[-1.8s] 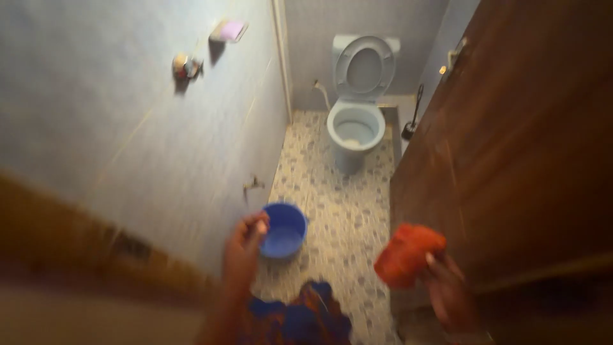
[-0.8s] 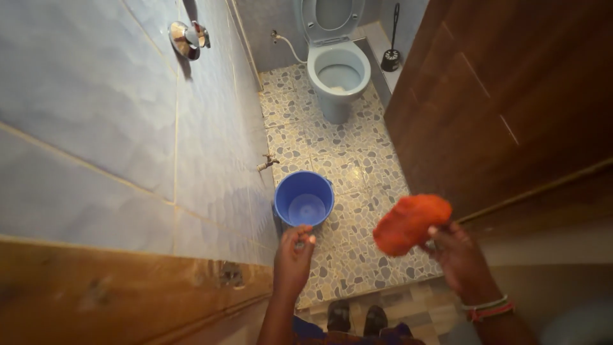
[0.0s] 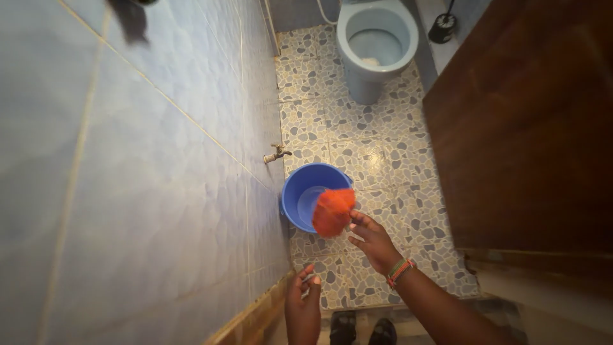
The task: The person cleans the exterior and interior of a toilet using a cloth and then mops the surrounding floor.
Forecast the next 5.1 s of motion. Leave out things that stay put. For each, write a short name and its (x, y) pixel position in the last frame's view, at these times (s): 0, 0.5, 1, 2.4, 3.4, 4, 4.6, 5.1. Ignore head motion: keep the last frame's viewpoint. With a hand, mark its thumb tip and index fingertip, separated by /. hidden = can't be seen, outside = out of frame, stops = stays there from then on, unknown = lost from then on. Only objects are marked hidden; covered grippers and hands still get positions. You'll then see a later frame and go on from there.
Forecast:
orange cloth: (332, 212) (313, 192) (345, 221) hidden outside outside stops
blue plastic bucket: (314, 197) (314, 197) (336, 210) hidden outside hidden hidden hidden
left hand: (319, 279)/(313, 266) (316, 247)/(309, 237) (318, 263)/(312, 257) outside outside outside outside outside
right hand: (354, 227)/(351, 214) (343, 218)/(347, 212) (354, 220)/(357, 218) outside outside unknown

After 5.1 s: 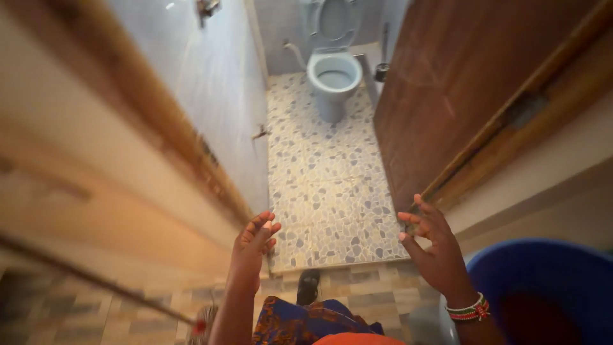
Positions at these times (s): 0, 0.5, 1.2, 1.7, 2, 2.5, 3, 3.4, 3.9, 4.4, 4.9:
string mop with wooden handle: (101, 283) (101, 283) (101, 283) (237, 281) (261, 327) (232, 278) (284, 181) (299, 142) (335, 104) (294, 54) (273, 16)
left hand: (268, 229)/(270, 219) (237, 326)/(233, 311) outside outside outside outside (297, 268)/(289, 271) (319, 186)/(317, 184) (342, 132)/(339, 110) (296, 83)/(299, 87) (286, 52)/(260, 41)
right hand: (402, 236)/(403, 219) (384, 249)/(374, 219) outside (215, 326)/(226, 311) outside (178, 338)/(189, 315) (233, 228)/(233, 207) (289, 184)/(280, 164) (329, 127)/(325, 110) (287, 80)/(284, 69) (255, 28)/(251, 19)

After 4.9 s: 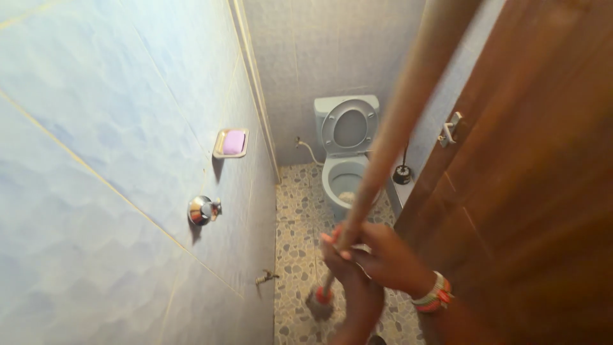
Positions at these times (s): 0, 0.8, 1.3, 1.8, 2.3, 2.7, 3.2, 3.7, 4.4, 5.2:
string mop with wooden handle: (359, 213) (303, 118) (277, 70) (290, 72) (310, 57) (323, 47) (326, 40) (323, 38) (316, 43) (312, 50)
left hand: (375, 260)/(332, 240) (327, 151)/(298, 147) (290, 83)/(274, 76) (298, 74)/(297, 75) (315, 64)/(313, 64) (329, 52)/(324, 55) (331, 48)/(326, 50) (328, 48)/(324, 51) (322, 50)/(317, 54) (318, 63)/(314, 64)
right hand: (343, 256)/(335, 240) (306, 144)/(293, 131) (283, 77)/(289, 72) (292, 76)/(295, 64) (315, 69)/(313, 67) (346, 100)/(345, 87) (341, 97)/(339, 91) (340, 96)/(339, 94) (347, 82)/(348, 76) (316, 30)/(312, 26)

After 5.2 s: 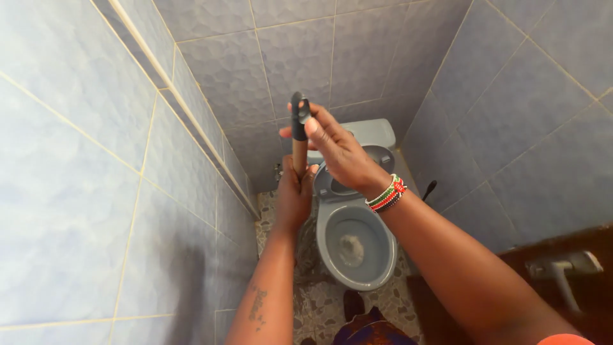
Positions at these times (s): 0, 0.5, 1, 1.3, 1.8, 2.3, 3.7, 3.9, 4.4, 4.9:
string mop with wooden handle: (300, 165) (290, 220) (269, 214) (271, 213) (272, 198) (284, 198) (277, 209) (281, 202) (275, 208) (275, 220)
left hand: (313, 166)/(305, 165) (304, 225)/(297, 219) (290, 212)/(284, 207) (285, 211)/(273, 193) (294, 198)/(292, 193) (307, 199)/(306, 197) (291, 196)/(296, 194) (307, 198)/(303, 192) (303, 198)/(296, 198) (306, 212)/(294, 224)
right hand: (306, 128)/(295, 104) (295, 182)/(275, 183) (264, 195)/(237, 178) (267, 240)/(277, 227) (259, 207)/(275, 207) (271, 210)/(282, 211) (260, 220)/(274, 220) (261, 207)/(274, 208) (228, 189)/(248, 198) (224, 173)/(247, 187)

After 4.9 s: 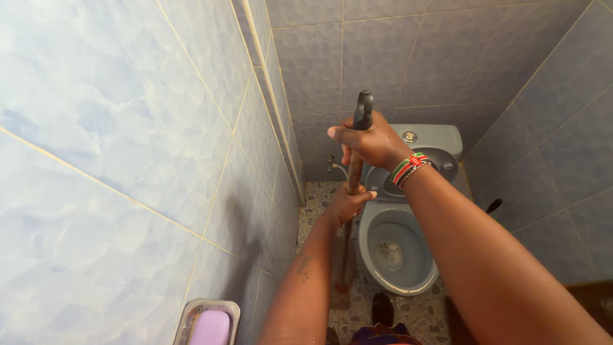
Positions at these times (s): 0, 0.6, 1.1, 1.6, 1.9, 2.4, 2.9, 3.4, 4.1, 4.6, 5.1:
string mop with wooden handle: (352, 190) (368, 152) (331, 184) (338, 224) (347, 246) outside outside outside outside outside outside
left hand: (374, 193)/(360, 202) (379, 161)/(381, 155) (343, 186)/(342, 179) (357, 216)/(345, 214) (364, 238)/(352, 232) (420, 337)/(404, 329) outside (400, 344)/(393, 335) outside outside outside
right hand: (331, 132)/(346, 149) (369, 99)/(377, 112) (326, 173)/(333, 180) (348, 207)/(348, 211) (363, 243)/(363, 248) outside outside outside outside outside outside

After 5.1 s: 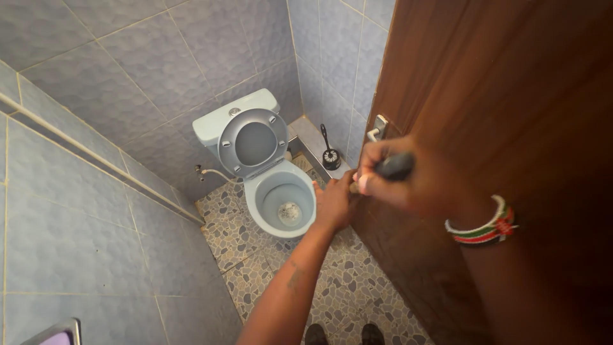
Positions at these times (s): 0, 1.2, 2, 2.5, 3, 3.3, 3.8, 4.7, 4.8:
string mop with wooden handle: (354, 188) (343, 185) (304, 240) (287, 298) outside outside outside outside outside
left hand: (363, 196)/(356, 172) (358, 182)/(358, 169) (322, 232)/(310, 222) (304, 275)/(296, 277) (305, 309)/(298, 307) (299, 342)/(289, 334) outside outside outside
right hand: (363, 185)/(373, 188) (341, 163)/(342, 174) (301, 201)/(304, 210) (289, 287)/(297, 299) outside outside outside outside outside

